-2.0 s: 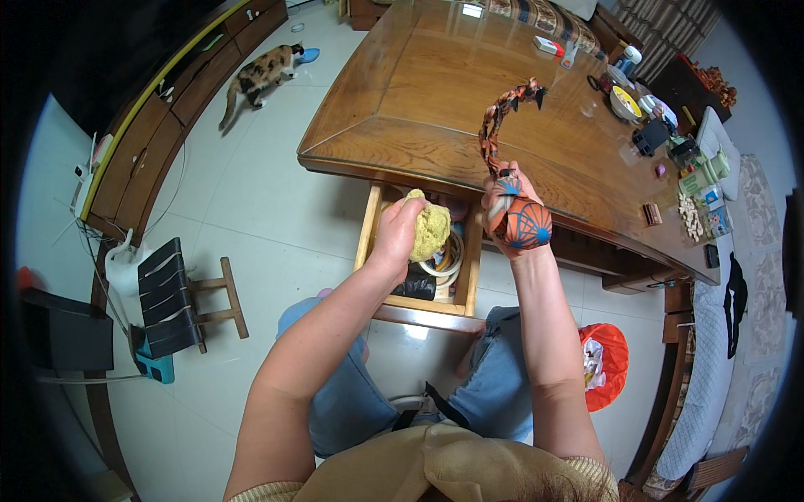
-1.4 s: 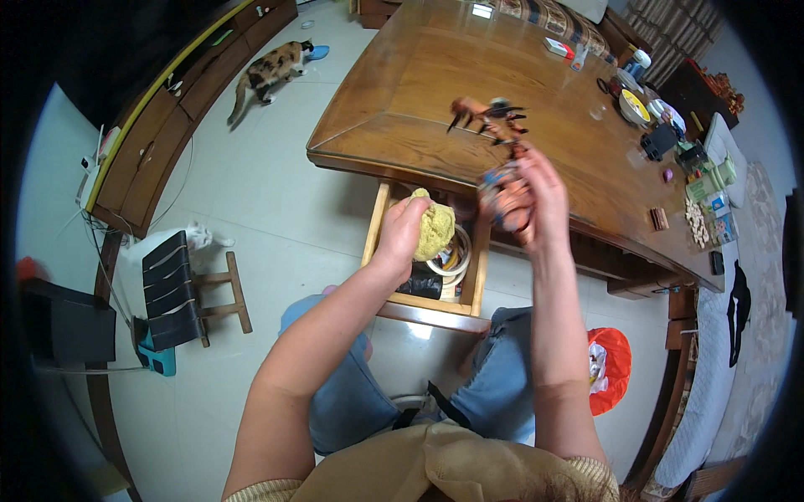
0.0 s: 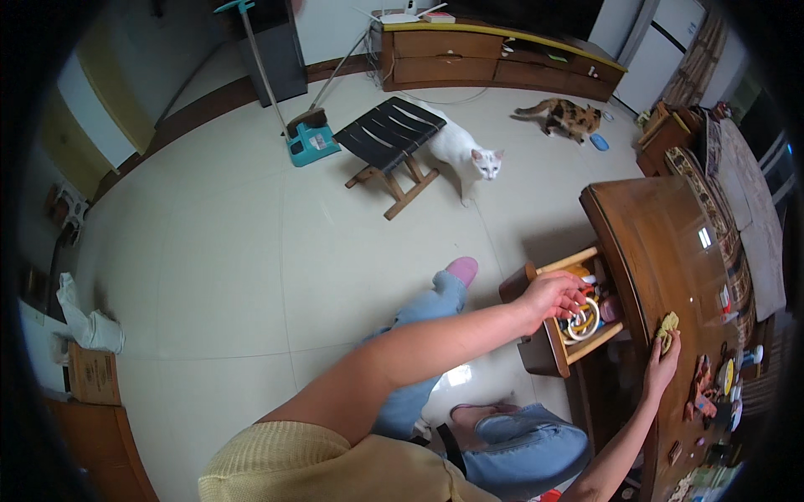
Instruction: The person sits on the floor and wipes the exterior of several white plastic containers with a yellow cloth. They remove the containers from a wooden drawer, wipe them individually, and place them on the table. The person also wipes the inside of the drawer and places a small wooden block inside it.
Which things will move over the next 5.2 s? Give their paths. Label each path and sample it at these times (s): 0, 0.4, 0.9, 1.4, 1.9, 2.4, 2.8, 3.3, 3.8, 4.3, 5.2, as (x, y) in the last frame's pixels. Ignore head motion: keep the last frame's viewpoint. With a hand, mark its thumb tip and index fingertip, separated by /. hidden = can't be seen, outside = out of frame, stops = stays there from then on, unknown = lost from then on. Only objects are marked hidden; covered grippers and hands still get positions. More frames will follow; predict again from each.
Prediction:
yellow cloth: (667, 329) (675, 336) (648, 279) (674, 417) (671, 372) (668, 359) (667, 358) (666, 359) (651, 346) (651, 326) (645, 335)
wooden drawer with cables and odds and ends: (569, 311) (569, 311) (569, 311) (569, 311) (564, 300) (570, 299) (593, 295) (603, 293) (609, 287) stops
wooden drawer for white containers: hidden hidden hidden hidden hidden hidden hidden (569, 321) (565, 312) (551, 305) (546, 312)
left hand: (575, 281)/(583, 285) (565, 283)/(571, 285) (582, 309)/(588, 310) (561, 282)/(566, 270) (545, 309)/(518, 299) (553, 305)/(540, 306) (579, 291)/(571, 293) (594, 296)/(591, 265) (570, 295)/(569, 284) (543, 315)/(537, 306) (536, 327)/(540, 300)
right hand: (661, 340)/(673, 331) (674, 342)/(683, 340) (638, 298)/(646, 286) (665, 420)/(675, 416) (656, 377)/(667, 370) (650, 367)/(663, 358) (647, 371)/(662, 357) (644, 374)/(660, 359) (656, 352)/(663, 346) (664, 329)/(668, 322) (657, 336)/(660, 329)

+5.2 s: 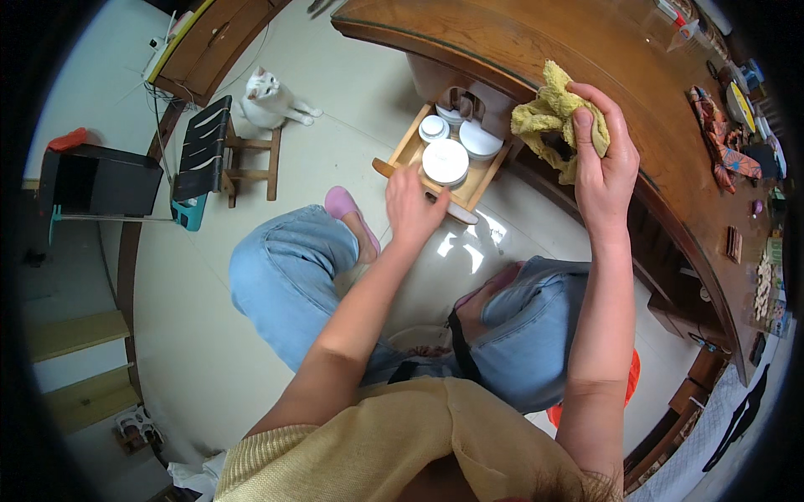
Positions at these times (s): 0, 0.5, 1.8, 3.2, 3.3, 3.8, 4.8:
yellow cloth: (554, 119) (559, 125) (365, 77) (313, 132) (314, 131) (357, 100) (412, 119)
wooden drawer for white containers: (446, 163) (445, 194) stops
white jar with blue label: (445, 164) (437, 149) (338, 133) (318, 130) (316, 134) (343, 132) (298, 108)
left hand: (442, 190)/(419, 163) (448, 166)/(410, 119) (279, 112)/(313, 81) (255, 128)/(332, 81) (248, 129)/(333, 80) (278, 109)/(338, 86) (355, 147)/(257, 95)
right hand: (577, 109)/(576, 92) (583, 110)/(579, 97) (377, 61)/(354, 55) (305, 170)/(300, 97) (305, 171)/(294, 98) (353, 111)/(364, 46) (450, 75)/(401, 64)

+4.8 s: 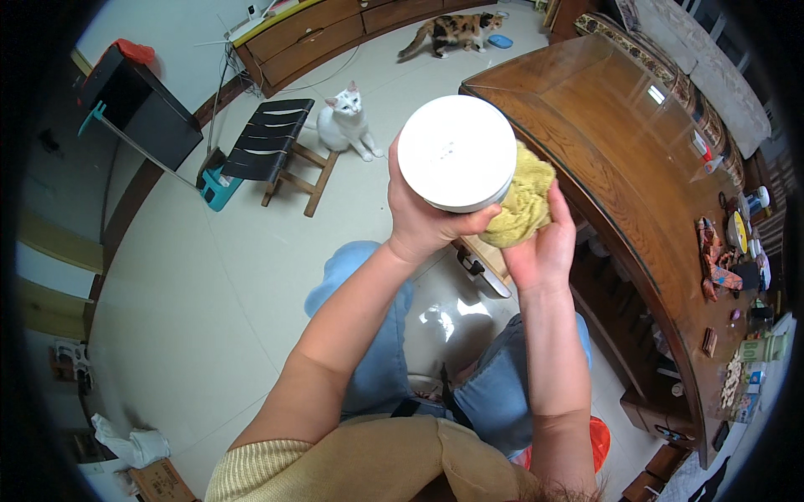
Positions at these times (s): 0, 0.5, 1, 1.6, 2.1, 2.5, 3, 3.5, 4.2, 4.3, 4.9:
yellow cloth: (520, 201) (507, 179) (619, 207) (635, 255) (540, 228) (493, 235) (479, 216) (471, 225) (474, 236) (476, 236) (491, 244)
white jar with blue label: (457, 157) (471, 206) (567, 219) (625, 146) stops
left hand: (494, 208)/(425, 126) (486, 233)/(468, 159) (563, 257)/(549, 163) (626, 217)/(616, 173) (481, 171)/(494, 176) (436, 161)/(481, 188) (394, 145)/(436, 151) (402, 193)/(408, 190) (419, 171)/(421, 179) (425, 172)/(428, 180) (478, 214)/(493, 211)
right hand: (559, 180)/(526, 157) (496, 195)/(499, 154) (634, 218)/(625, 192) (673, 252)/(646, 217) (612, 226)/(588, 224) (558, 218)/(545, 211) (600, 193)/(521, 184) (536, 236)/(536, 213) (542, 220)/(534, 224) (535, 219)/(530, 222) (502, 229)/(494, 222)

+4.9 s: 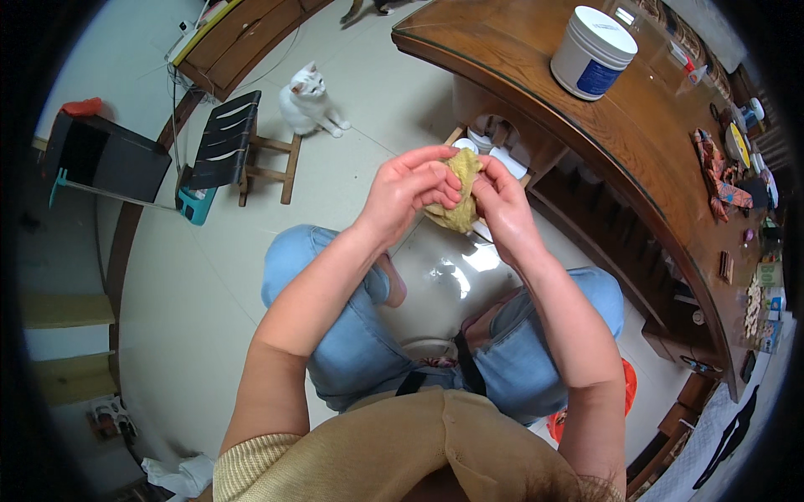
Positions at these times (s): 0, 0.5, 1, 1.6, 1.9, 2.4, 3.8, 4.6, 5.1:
yellow cloth: (460, 191) (458, 214) (495, 223) (523, 226) (542, 190) (538, 169) (577, 170) (486, 205) (485, 223)
small white bottle: (465, 146) (465, 146) (465, 146) (460, 157) (459, 161) (499, 194) (507, 210) (438, 179) (437, 182)
left hand: (436, 161)/(455, 154) (418, 162)/(451, 175) (477, 180)/(479, 171) (460, 173)/(448, 142) (460, 164)/(440, 140) (491, 211)/(486, 142) (503, 230)/(498, 177) (458, 203)/(441, 159) (478, 200)/(423, 154)
right hand: (467, 172)/(460, 166) (496, 193)/(484, 179) (505, 217)/(492, 213) (529, 214)/(519, 212) (537, 187)/(532, 179) (516, 181)/(504, 160) (564, 165)/(542, 136) (466, 215)/(474, 182) (485, 188)/(458, 183)

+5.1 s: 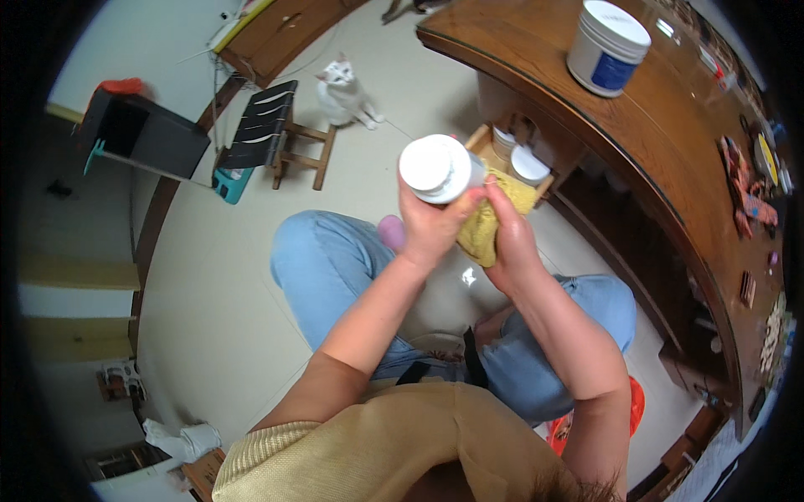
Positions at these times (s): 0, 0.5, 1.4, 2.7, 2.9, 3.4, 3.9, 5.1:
yellow cloth: (492, 216) (500, 252) (570, 240) (533, 183) (531, 189) (529, 181) (488, 174) (460, 210)
small white bottle: (441, 169) (478, 160) (479, 173) stops
white jar with ochre label: (528, 168) (528, 168) (529, 166) (466, 215) (463, 196) (453, 188) (396, 187) (454, 241)
left hand: (483, 190)/(433, 143) (499, 168)/(478, 149) (541, 182)/(511, 149) (415, 171)/(455, 149) (434, 179)/(428, 152) (411, 175)/(416, 144) (348, 198)/(383, 150) (476, 253)/(460, 190)
right hand: (493, 179)/(469, 175) (494, 240)/(486, 231) (578, 223)/(561, 219) (513, 190)/(498, 170) (483, 210)/(490, 180) (499, 182)/(485, 161) (481, 165)/(449, 158) (479, 228)/(466, 165)

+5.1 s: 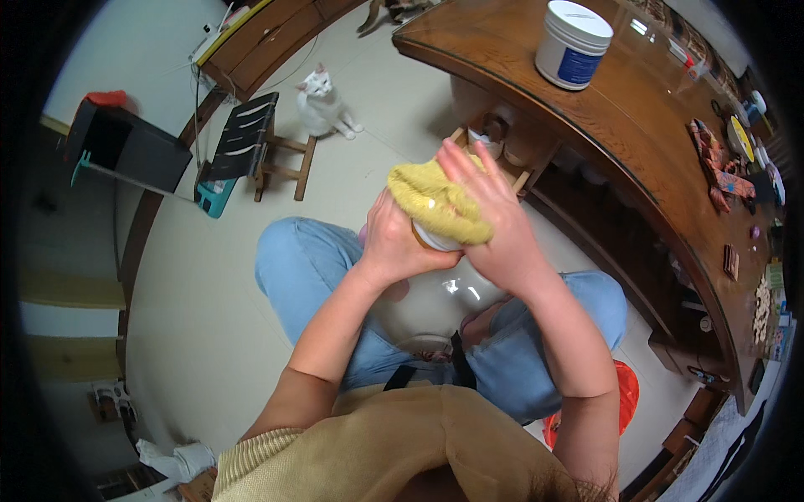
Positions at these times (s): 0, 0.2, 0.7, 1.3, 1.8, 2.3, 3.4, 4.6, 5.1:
yellow cloth: (438, 201) (488, 212) (681, 235) (557, 243) (535, 238) (542, 163) (533, 210) (431, 178) (436, 181)
white jar with ochre label: (435, 232) (492, 152) (640, 98) stops
white jar with X-marked lid: (484, 142) (484, 142) (484, 142) (481, 145) (491, 164) (520, 199) (443, 177) (432, 150) (434, 136)
left hand: (456, 245)/(438, 184) (504, 223)/(477, 145) (662, 137)/(610, 54) (490, 155)/(462, 132) (510, 172)/(476, 150) (542, 223)/(513, 155) (441, 160)/(437, 130) (402, 141)/(422, 113) (383, 133)/(404, 111)
right hand: (457, 218)/(441, 158) (505, 227)/(504, 174) (696, 230)/(684, 212) (571, 255)/(567, 240) (559, 250)/(551, 228) (548, 188)/(556, 155) (556, 217)/(542, 179) (415, 190)/(442, 113) (428, 174)/(482, 102)

